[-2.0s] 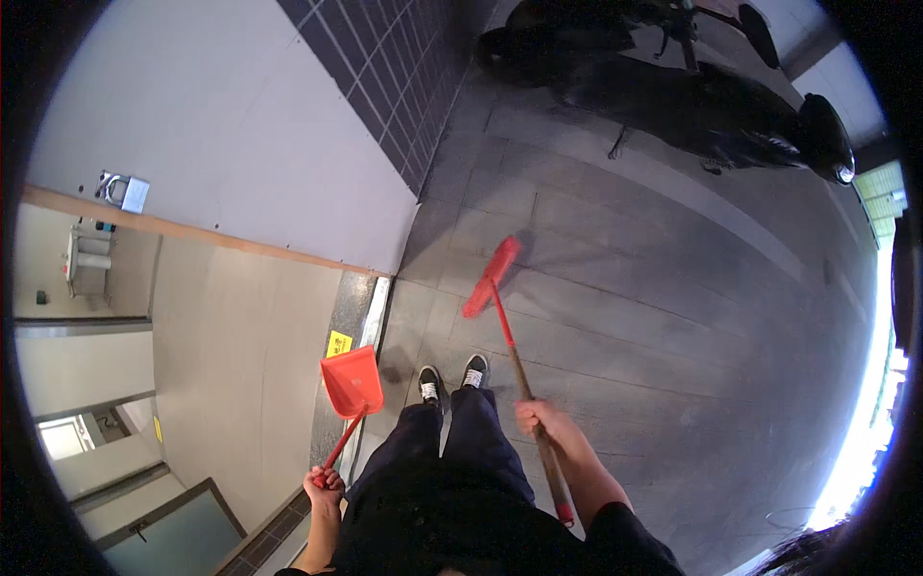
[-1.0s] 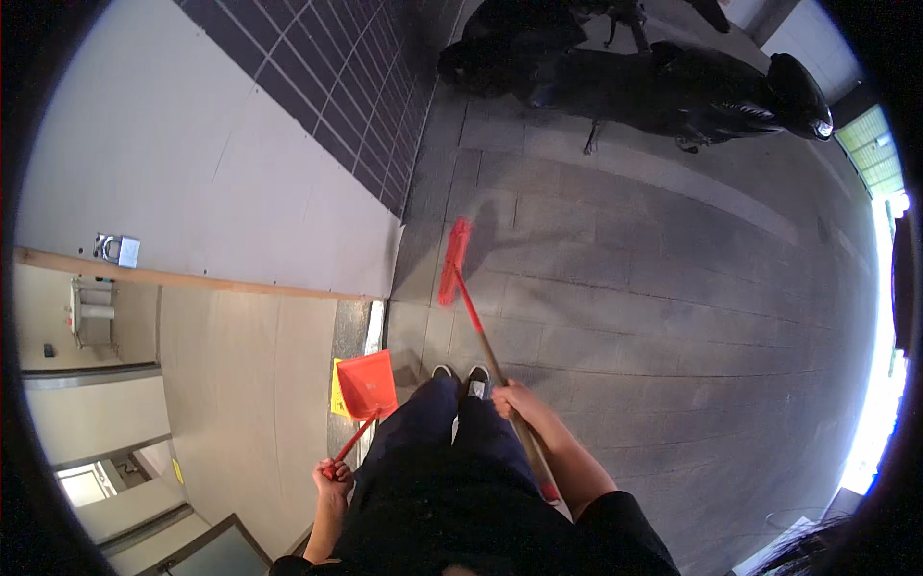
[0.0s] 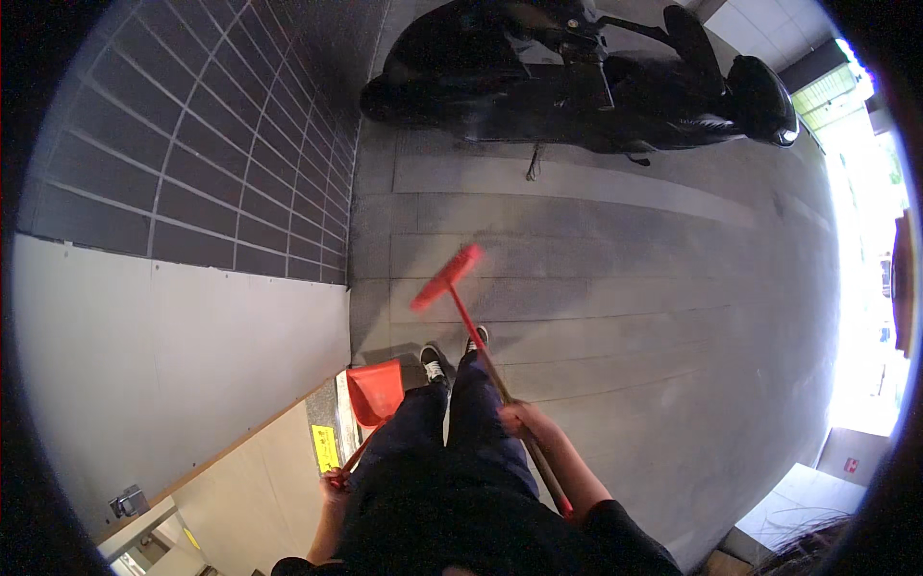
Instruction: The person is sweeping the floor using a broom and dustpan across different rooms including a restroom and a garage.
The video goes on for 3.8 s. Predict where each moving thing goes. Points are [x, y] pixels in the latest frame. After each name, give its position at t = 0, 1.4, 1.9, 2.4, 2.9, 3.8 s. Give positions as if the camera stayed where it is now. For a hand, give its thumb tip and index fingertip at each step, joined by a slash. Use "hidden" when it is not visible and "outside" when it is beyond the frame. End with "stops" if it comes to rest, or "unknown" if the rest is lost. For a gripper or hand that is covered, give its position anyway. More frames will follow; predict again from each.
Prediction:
red broom with long handle: [470, 327] [508, 312] [549, 256] [574, 285] [559, 305] [570, 317]
red dustpan with handle: [375, 397] [400, 357] [424, 322] [447, 268] [475, 213] [503, 219]
left hand: [332, 480]/[333, 481] [342, 454]/[343, 457] [344, 415]/[347, 418] [361, 346]/[363, 347] [379, 245]/[378, 245] [418, 228]/[416, 227]
right hand: [501, 416]/[511, 423] [533, 395]/[539, 397] [554, 316]/[561, 322] [568, 365]/[576, 371] [538, 376]/[538, 377] [543, 395]/[541, 392]

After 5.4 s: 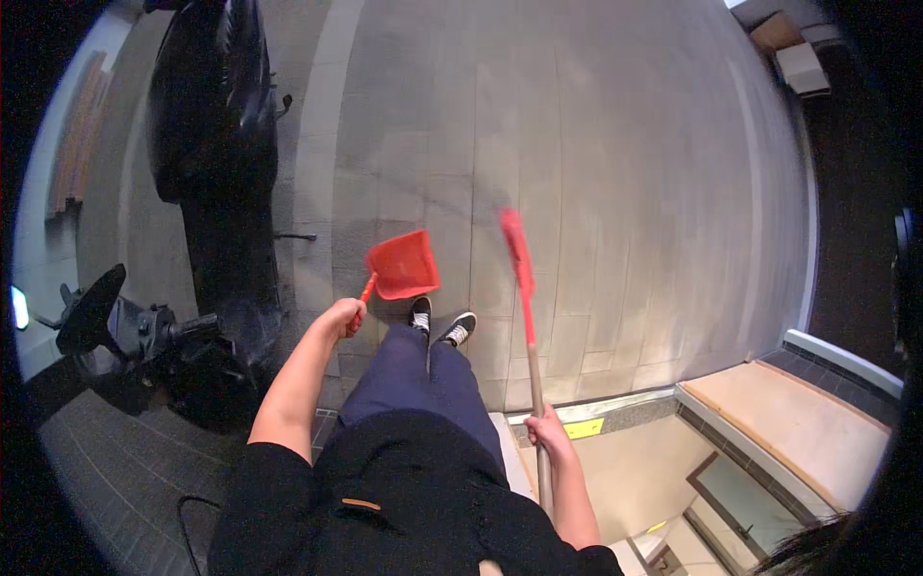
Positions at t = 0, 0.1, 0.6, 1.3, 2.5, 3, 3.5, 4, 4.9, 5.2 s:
red broom with long handle: [529, 328] [538, 334] [470, 341] [452, 336] [536, 157] [462, 197] [490, 217] [580, 232] [620, 304] [632, 286]
red dustpan with handle: [398, 268] [410, 272] [423, 276] [422, 272] [405, 239] [384, 264] [382, 262] [391, 255] [433, 211] [453, 183]
left hand: [363, 320]/[358, 320] [373, 320]/[369, 319] [380, 311]/[375, 310] [377, 309]/[372, 308] [384, 326]/[382, 326] [395, 322]/[393, 325] [382, 314]/[382, 323] [346, 299]/[347, 309] [397, 189]/[397, 196] [421, 160]/[420, 168]
right hand: [526, 426]/[531, 418] [519, 422]/[523, 415] [483, 457]/[488, 447] [480, 460]/[485, 452] [587, 235]/[588, 230] [546, 269]/[543, 254] [582, 306]/[582, 293] [568, 305]/[573, 308] [598, 302]/[596, 305] [609, 283]/[607, 289]

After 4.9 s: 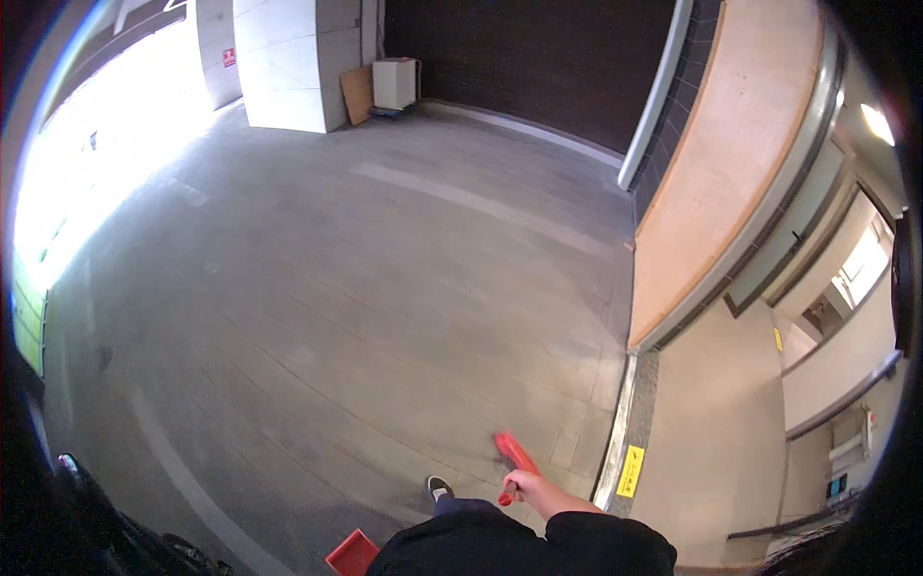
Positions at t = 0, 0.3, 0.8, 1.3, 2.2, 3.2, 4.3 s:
red broom with long handle: [519, 467] [511, 446] [471, 427] [417, 357] [204, 323] [119, 359] [71, 406]
red dustpan with handle: [353, 554] [339, 534] [297, 475] [247, 435] [188, 467] [113, 456] [92, 475]
left hand: [320, 564]/[325, 568] [307, 542]/[312, 548] [285, 510]/[289, 516] [247, 478]/[250, 482] [201, 494]/[203, 495] [124, 461]/[125, 462] [95, 468]/[96, 470]
right hand: [504, 487]/[505, 490] [494, 469]/[497, 473] [470, 437]/[472, 443] [396, 381]/[398, 384] [220, 340]/[222, 338] [126, 352]/[125, 349] [74, 392]/[73, 387]

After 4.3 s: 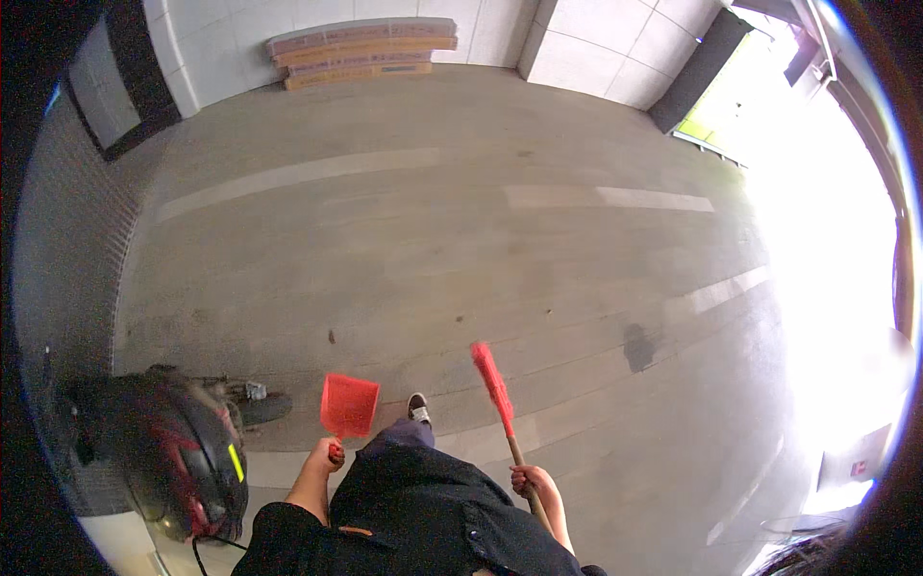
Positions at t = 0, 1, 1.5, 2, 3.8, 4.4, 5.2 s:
red broom with long handle: [508, 426] [557, 304] [551, 306] [541, 288] [524, 294] [551, 315] [586, 311]
red dustpan with handle: [348, 409] [418, 303] [422, 300] [400, 277] [370, 272] [410, 263] [489, 240]
left hand: [336, 453]/[333, 451] [385, 331]/[386, 334] [409, 297]/[407, 302] [387, 312]/[387, 318] [378, 311]/[374, 315] [398, 302]/[392, 301] [463, 268]/[462, 266]
right hand: [513, 475]/[522, 480] [552, 329]/[558, 333] [544, 340]/[546, 344] [557, 315]/[556, 320] [546, 337]/[547, 343] [552, 353]/[551, 361] [579, 348]/[580, 351]

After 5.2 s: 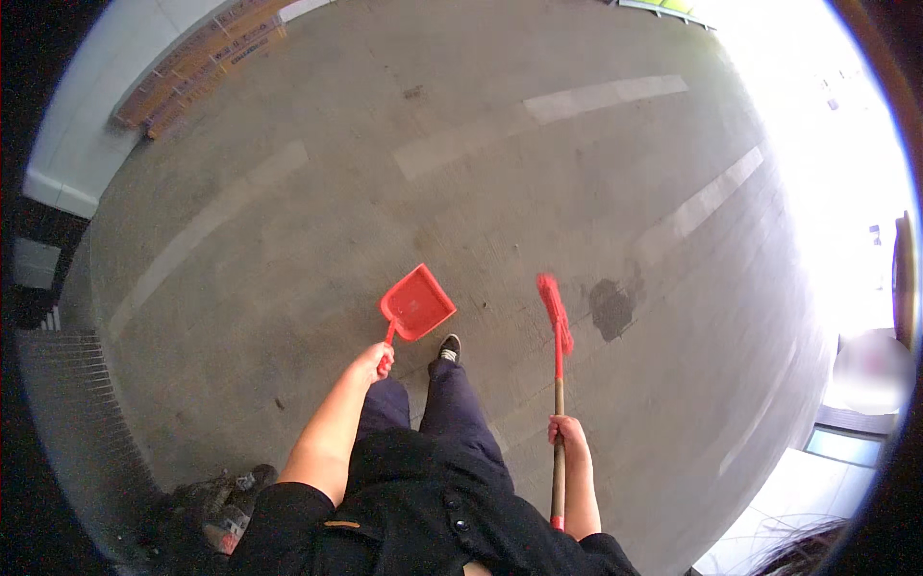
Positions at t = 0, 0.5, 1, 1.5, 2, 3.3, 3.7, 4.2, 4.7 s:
red broom with long handle: [560, 369] [475, 406] [562, 312] [487, 401] [467, 303] [294, 264] [228, 222] [189, 234] [129, 263]
red dustpan with handle: [414, 307] [411, 304] [409, 301] [397, 314] [348, 286] [234, 332] [204, 336] [165, 376] [145, 405]
left hand: [390, 365]/[388, 360] [386, 357]/[385, 355] [384, 355]/[382, 354] [391, 361]/[386, 363] [334, 358]/[329, 357] [250, 371]/[248, 376] [225, 388]/[225, 395] [188, 387]/[190, 390] [156, 400]/[157, 403]
right hand: [551, 425]/[553, 429] [486, 486]/[489, 483] [552, 375]/[553, 381] [519, 485]/[522, 481] [510, 394]/[514, 385] [348, 301]/[351, 293] [267, 219]/[272, 214] [218, 207]/[220, 204] [140, 232]/[144, 234]

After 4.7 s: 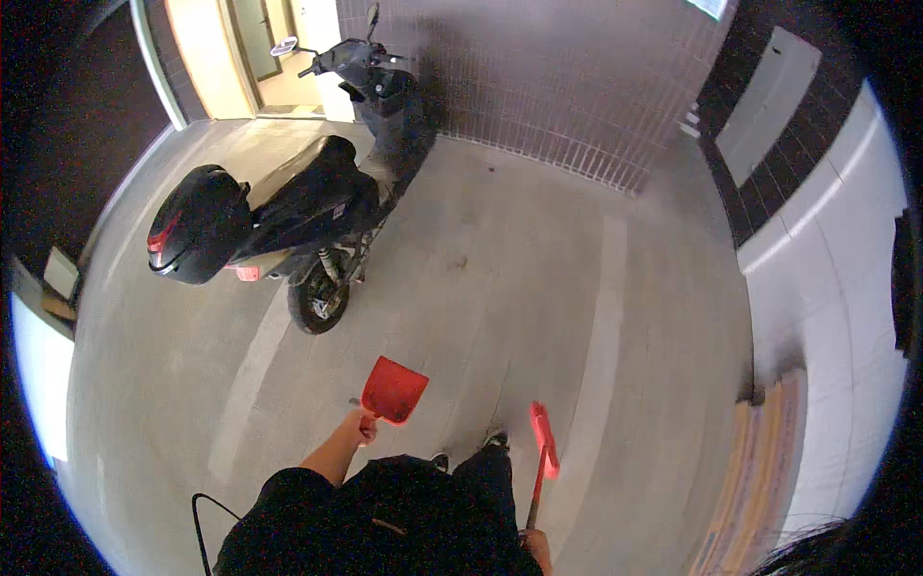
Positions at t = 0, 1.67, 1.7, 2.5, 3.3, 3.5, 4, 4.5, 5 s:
red broom with long handle: [538, 487] [538, 146] [536, 140] [499, 157] [490, 165] [506, 169] [510, 136] [492, 167] [489, 170]
red dustpan with handle: [391, 393] [455, 180] [457, 179] [461, 160] [461, 173] [457, 175] stops
left hand: [373, 424]/[366, 425] [459, 208]/[455, 211] [462, 206]/[458, 210] [479, 176]/[477, 176] [481, 188]/[478, 189] [477, 190]/[473, 193] [468, 196]/[467, 197] stops
right hand: [524, 542]/[519, 541] [555, 165]/[557, 168] [554, 158]/[557, 161] [533, 164]/[533, 164] [527, 169]/[524, 168] [552, 161]/[550, 163] [533, 149]/[535, 149] [543, 155]/[545, 159] [532, 169]/[532, 170]

